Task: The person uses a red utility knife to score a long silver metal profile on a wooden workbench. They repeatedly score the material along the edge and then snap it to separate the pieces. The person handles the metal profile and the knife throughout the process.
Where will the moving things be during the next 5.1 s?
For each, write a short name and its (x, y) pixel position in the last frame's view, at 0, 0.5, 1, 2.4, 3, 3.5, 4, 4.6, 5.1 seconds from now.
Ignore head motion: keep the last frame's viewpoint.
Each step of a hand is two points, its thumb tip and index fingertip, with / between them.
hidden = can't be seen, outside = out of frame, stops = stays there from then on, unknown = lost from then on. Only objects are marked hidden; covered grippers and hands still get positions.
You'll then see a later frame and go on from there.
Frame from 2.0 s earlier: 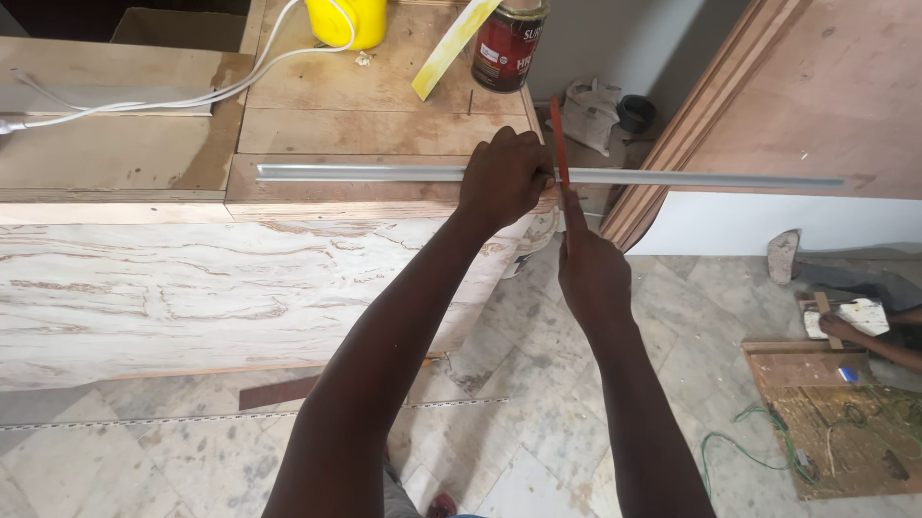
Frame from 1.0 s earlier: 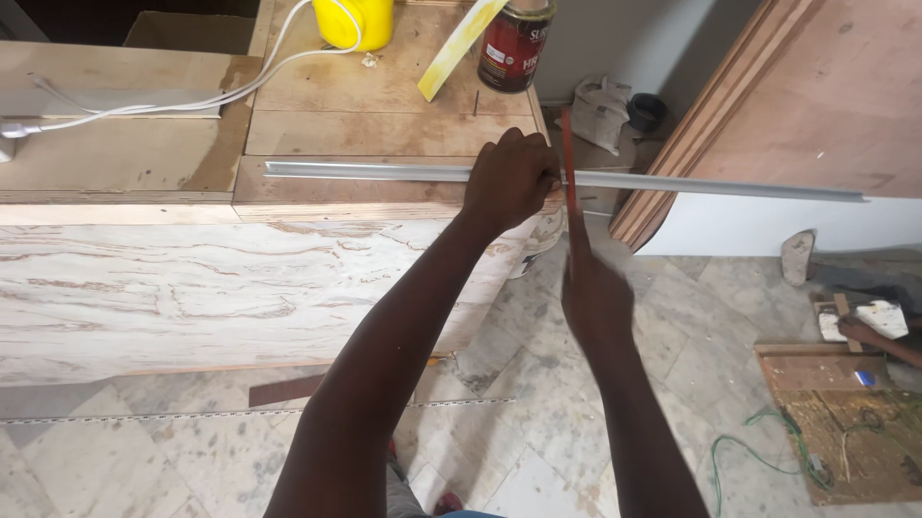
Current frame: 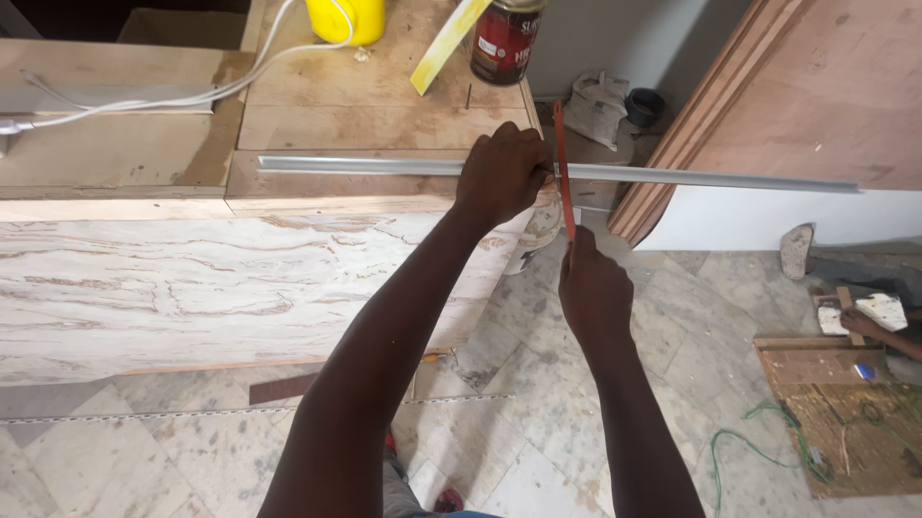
red hacksaw blade: (565, 180) (564, 184) (565, 183) (564, 215) (563, 179) (564, 218) (559, 163) (563, 223) (557, 210)
longer silver metal profile: (710, 180) (707, 178) (707, 176) (706, 179) (704, 175) (704, 173) (706, 176) (706, 180) (688, 157)
right hand: (568, 249)/(577, 239) (564, 254)/(573, 245) (567, 259)/(575, 251) (570, 281)/(579, 271) (565, 247)/(575, 238) (569, 285)/(576, 274) (563, 228)/(573, 221) (562, 287)/(568, 276) (557, 276)/(564, 266)

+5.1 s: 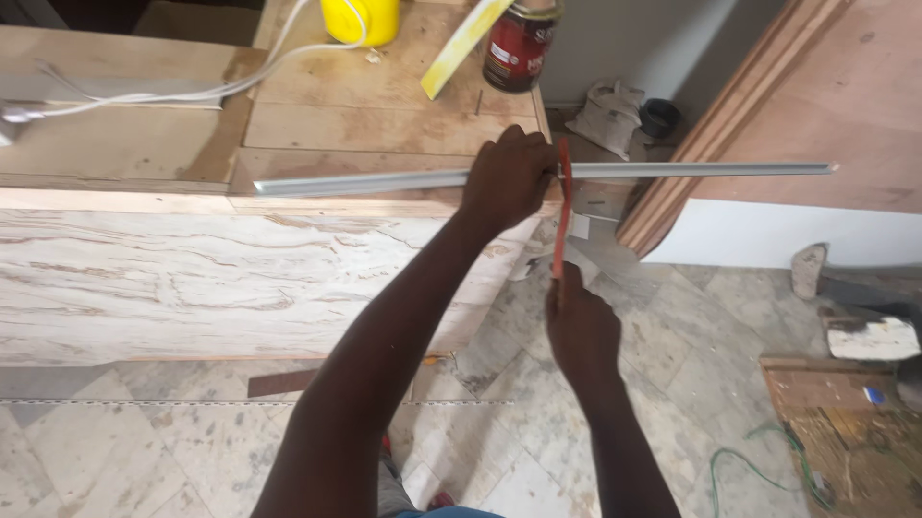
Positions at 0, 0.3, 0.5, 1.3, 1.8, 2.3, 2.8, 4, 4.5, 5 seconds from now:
red hacksaw blade: (563, 219) (569, 230) (574, 228) (575, 220) (571, 176) (568, 227) (572, 234) (571, 224) (572, 179) (573, 225)
longer silver metal profile: (700, 170) (720, 194) (722, 196) (718, 193) (719, 198) (718, 204) (724, 212) (716, 204) (711, 207) (694, 196)
right hand: (560, 286)/(569, 276) (568, 297)/(575, 284) (575, 293)/(583, 286) (572, 288)/(579, 278) (570, 243)/(580, 237) (569, 285)/(577, 271) (571, 308)/(580, 298) (569, 278)/(579, 270) (570, 253)/(580, 249) (574, 294)/(579, 283)

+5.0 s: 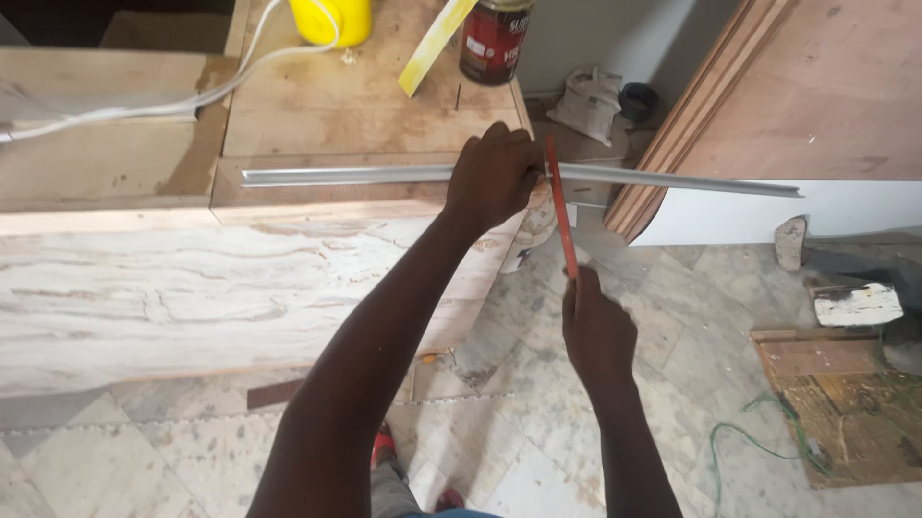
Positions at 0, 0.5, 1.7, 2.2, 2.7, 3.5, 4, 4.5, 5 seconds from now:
red hacksaw blade: (562, 216) (561, 208) (557, 175) (630, 132) (569, 132) (668, 167) (758, 202) (658, 181) (308, 108)
shorter silver metal profile: (395, 174) (399, 166) (399, 172) (400, 170) (398, 170) (464, 202) (516, 298) (387, 274) (208, 367)
longer silver metal profile: (678, 181) (682, 184) (661, 196) (618, 204) (570, 197) (622, 231) (694, 286) (890, 327) (531, 148)
left hand: (535, 173)/(534, 172) (537, 171)/(537, 167) (538, 174)/(536, 170) (539, 175)/(537, 171) (535, 173)/(538, 171) (607, 238)/(606, 230) (687, 328)/(706, 292) (602, 317)/(623, 274) (313, 341)/(319, 290)
right hand: (567, 284)/(571, 273) (562, 275)/(567, 264) (560, 243)/(567, 234) (608, 209)/(620, 178) (561, 193)/(563, 178) (617, 246)/(623, 224) (676, 307)/(678, 277) (685, 285)/(695, 249) (393, 191)/(383, 155)

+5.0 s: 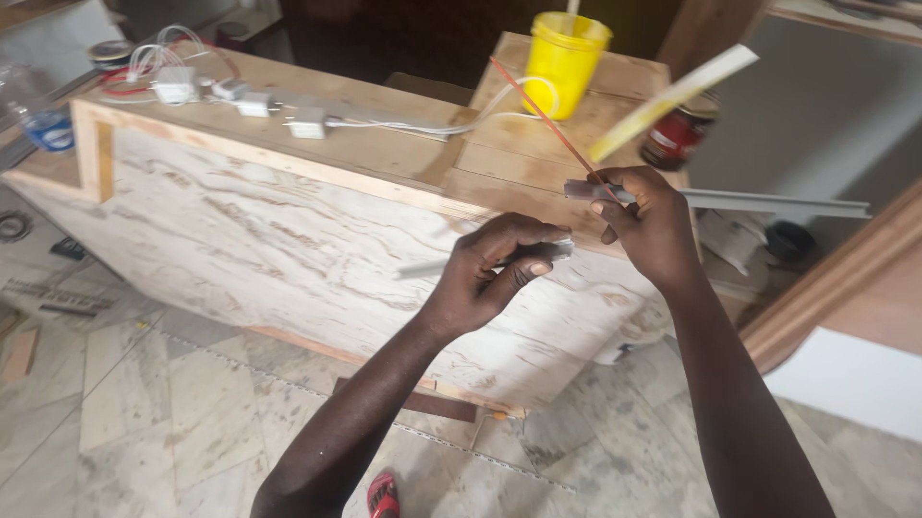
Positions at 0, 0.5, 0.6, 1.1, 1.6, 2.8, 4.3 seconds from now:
red hacksaw blade: (562, 140) (481, 161) (463, 147) (466, 145) (75, 205) outside outside
shorter silver metal profile: (475, 260) (353, 230) (333, 222) (220, 274) outside outside outside
longer silver metal profile: (717, 200) (589, 181) (573, 178) (496, 187) hidden hidden hidden
left hand: (544, 266)/(559, 236) (349, 160)/(387, 155) (328, 151)/(367, 148) (221, 195)/(233, 186) outside outside outside
right hand: (597, 208)/(597, 182) (491, 184)/(490, 168) (487, 183)/(489, 162) (493, 189)/(495, 169) (91, 239)/(89, 237) outside outside

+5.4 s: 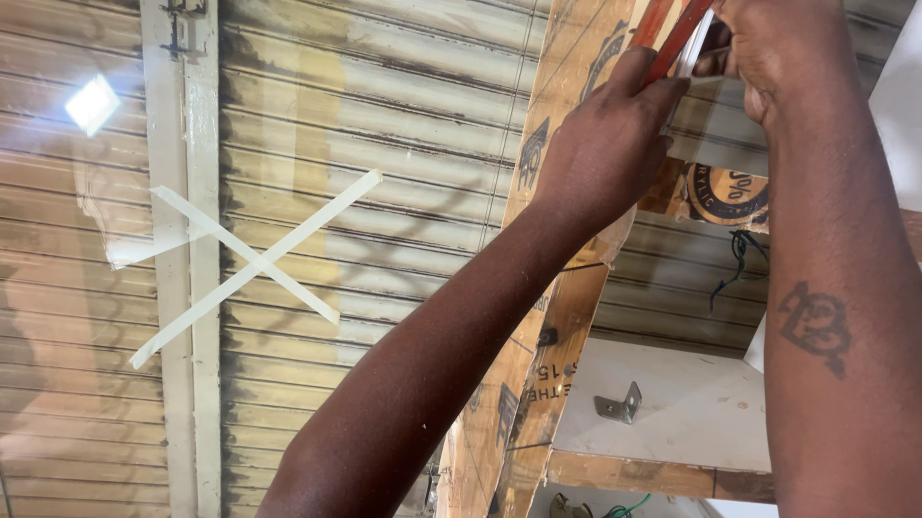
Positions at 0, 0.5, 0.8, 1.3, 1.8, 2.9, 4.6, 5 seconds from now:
red hacksaw blade: (677, 40) (660, 61) (677, 56) (669, 50) (651, 71) (636, 85) (557, 360) outside
shorter silver metal profile: (693, 43) (711, 73) (713, 70) (701, 60) (685, 86) (662, 102) hidden outside
left hand: (653, 131)/(674, 75) (663, 169)/(674, 92) (668, 171)/(678, 102) (654, 156)/(671, 102) (633, 145)/(667, 102) (645, 152)/(652, 103) (604, 314)/(648, 284) outside
right hand: outside outside/(743, 24) outside/(739, 2) outside outside/(721, 34) (719, 38)/(710, 57) unknown

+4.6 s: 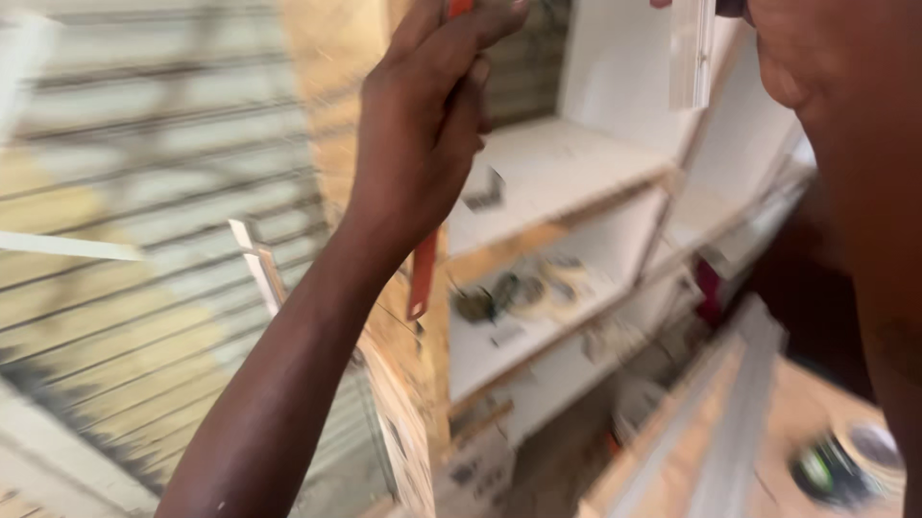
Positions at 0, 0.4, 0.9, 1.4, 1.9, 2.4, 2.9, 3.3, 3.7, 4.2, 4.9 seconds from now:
red hacksaw blade: (439, 151) (562, 371) outside outside hidden hidden hidden hidden hidden hidden hidden
left hand: (470, 75)/(507, 14) (575, 372)/(589, 318) outside outside unknown

